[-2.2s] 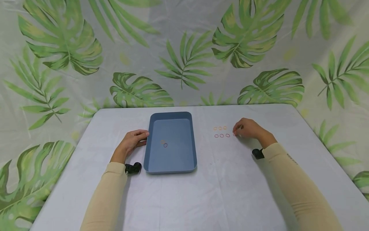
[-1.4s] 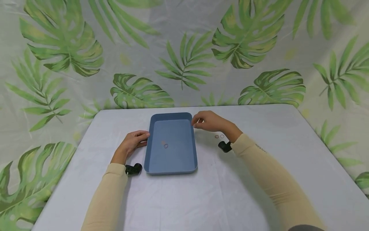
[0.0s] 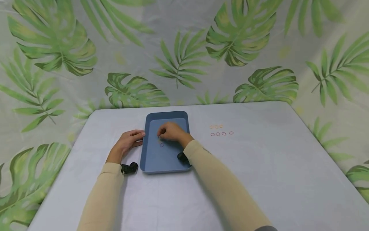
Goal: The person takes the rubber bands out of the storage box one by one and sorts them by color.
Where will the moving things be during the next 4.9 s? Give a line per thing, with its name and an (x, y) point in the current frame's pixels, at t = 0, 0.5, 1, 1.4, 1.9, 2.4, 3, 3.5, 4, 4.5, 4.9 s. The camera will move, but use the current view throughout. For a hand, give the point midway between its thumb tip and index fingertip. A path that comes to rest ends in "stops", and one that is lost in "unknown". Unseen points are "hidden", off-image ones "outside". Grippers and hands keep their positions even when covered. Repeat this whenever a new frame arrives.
yellow rubber band: (160, 142) (160, 141) (160, 141) (156, 138) (172, 128) (193, 128) (218, 125) (230, 123) (228, 123) (227, 125) (226, 126)
right hand: (162, 136) (161, 139) (162, 140) (159, 138) (175, 128) (195, 128) (221, 125) (233, 123) (231, 122) stops

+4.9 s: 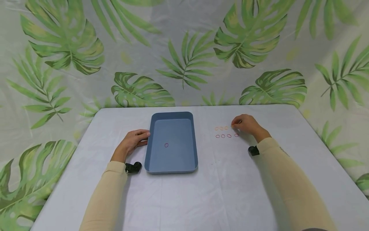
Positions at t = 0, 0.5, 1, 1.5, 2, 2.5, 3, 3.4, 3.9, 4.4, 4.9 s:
right hand: (234, 126) (233, 126) (234, 126) (234, 124) (223, 120) (203, 122) (171, 132) (167, 141) (168, 143) (169, 145) (167, 140)

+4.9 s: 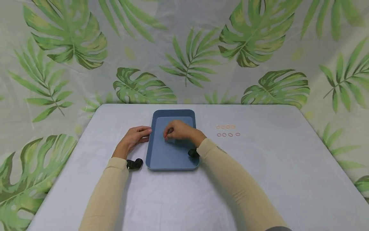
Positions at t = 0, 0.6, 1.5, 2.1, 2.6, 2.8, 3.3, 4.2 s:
red rubber band: (165, 139) (171, 130) (230, 129) (248, 129) (249, 131) (247, 133) stops
right hand: (169, 138) (175, 130) (232, 128) (249, 129) (251, 131) (249, 131) stops

